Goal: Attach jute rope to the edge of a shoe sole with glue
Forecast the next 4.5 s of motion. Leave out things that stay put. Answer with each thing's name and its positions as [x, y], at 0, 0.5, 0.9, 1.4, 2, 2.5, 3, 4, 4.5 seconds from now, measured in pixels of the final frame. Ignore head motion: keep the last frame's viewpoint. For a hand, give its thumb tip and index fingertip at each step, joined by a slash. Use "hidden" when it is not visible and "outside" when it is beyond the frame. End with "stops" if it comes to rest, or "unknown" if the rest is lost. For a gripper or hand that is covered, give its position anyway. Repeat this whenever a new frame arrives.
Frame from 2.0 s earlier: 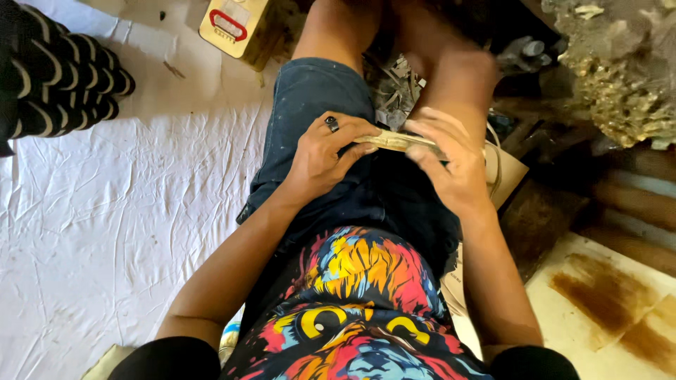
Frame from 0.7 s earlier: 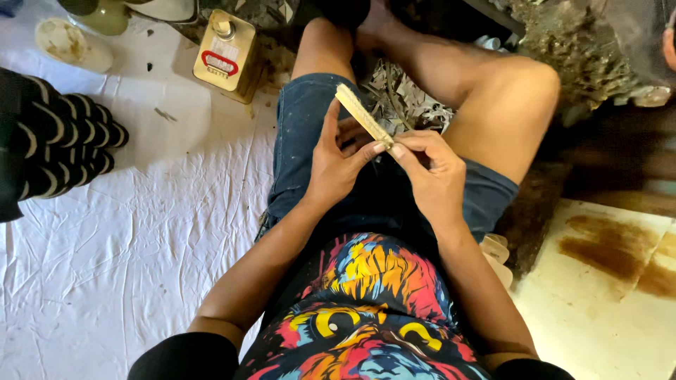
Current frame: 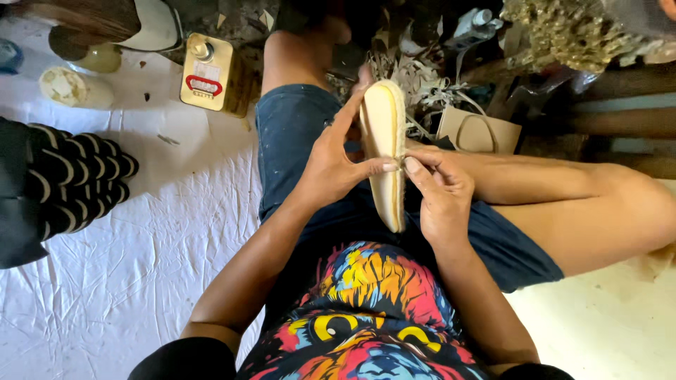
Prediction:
beige shoe sole with jute rope edge: [384, 155] [395, 139] [406, 129] [409, 128] [388, 143] [394, 155] [399, 151] [398, 163] [401, 166]
left hand: [396, 159]/[363, 85] [424, 148]/[374, 70] [428, 132]/[383, 71] [422, 127]/[380, 69] [359, 129]/[386, 125] [372, 143]/[371, 121] [382, 155]/[391, 142] [404, 161]/[420, 160] [403, 160]/[404, 162]
right hand: [409, 162]/[406, 155] [416, 149]/[416, 147] [426, 132]/[420, 133] [452, 116]/[419, 116] [406, 151]/[432, 111] [416, 143]/[443, 108] [425, 163]/[430, 136] [421, 170]/[421, 163] [419, 174]/[421, 159]

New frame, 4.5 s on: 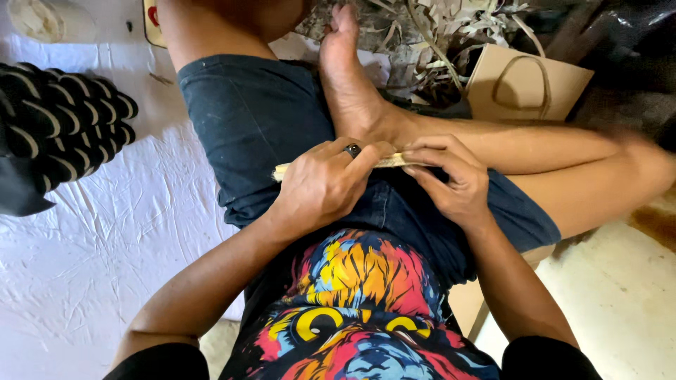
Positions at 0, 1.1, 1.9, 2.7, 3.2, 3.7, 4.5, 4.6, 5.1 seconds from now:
beige shoe sole with jute rope edge: [375, 163] [377, 167] [379, 164] [386, 157] [396, 165] [395, 176] [397, 154] [396, 153] [387, 141]
left hand: [369, 163]/[374, 162] [371, 169]/[386, 171] [368, 167]/[378, 169] [367, 160]/[401, 122] [377, 170]/[389, 118] [379, 175]/[389, 134] [398, 140]/[397, 65] [401, 139]/[406, 71] [392, 126]/[377, 52]
right hand: [404, 166]/[408, 149] [398, 174]/[404, 165] [414, 156]/[408, 151] [413, 158]/[427, 123] [468, 106]/[440, 73] [516, 104]/[424, 102] [519, 117]/[460, 64] [514, 114]/[457, 62] [490, 92]/[444, 43]

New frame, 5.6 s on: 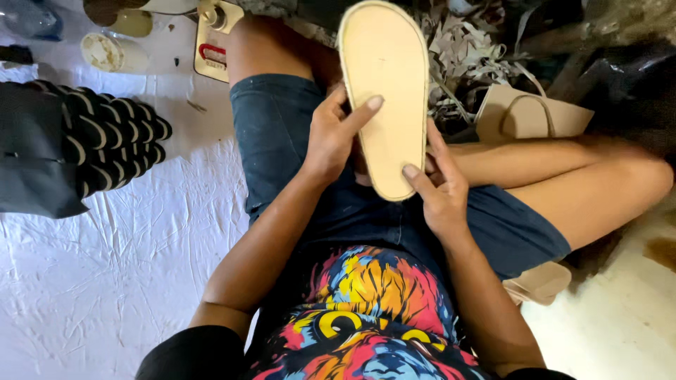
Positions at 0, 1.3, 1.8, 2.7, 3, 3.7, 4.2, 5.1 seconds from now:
beige shoe sole with jute rope edge: [387, 98] [358, 89] [375, 106] [408, 146] [395, 140] [421, 131] [407, 151] [387, 157]
left hand: [372, 98]/[367, 73] [339, 72]/[381, 61] [364, 94]/[380, 89] [401, 170]/[415, 120] [396, 146]/[408, 123] [398, 153]/[405, 121] [407, 162]/[406, 155] [329, 174]/[330, 113]
right hand: [408, 169]/[430, 127] [388, 175]/[425, 117] [417, 156]/[440, 134] [421, 158]/[444, 111] [398, 143]/[418, 124] [445, 141]/[468, 118] [458, 150]/[480, 143] [437, 184]/[457, 170]

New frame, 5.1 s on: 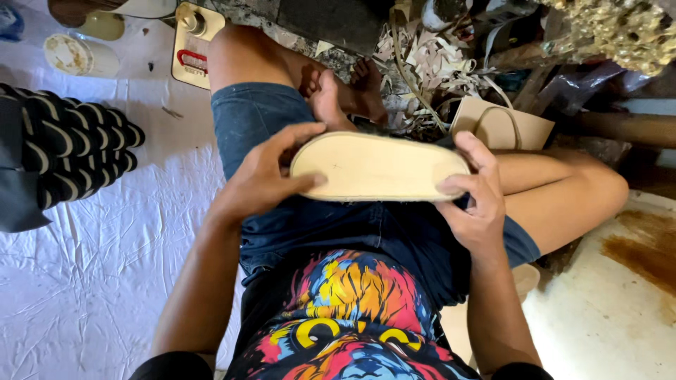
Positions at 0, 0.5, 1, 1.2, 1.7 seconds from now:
beige shoe sole with jute rope edge: [378, 167] [380, 147] [381, 132] [388, 138] [401, 136]
left hand: [322, 183]/[323, 123] [311, 123]/[325, 98] [294, 102]/[319, 80] [315, 117]/[324, 90] [329, 125]/[333, 97]
right hand: [426, 192]/[444, 179] [418, 195]/[484, 132] [485, 166]/[475, 125] [504, 165]/[487, 119] [524, 147]/[476, 122]

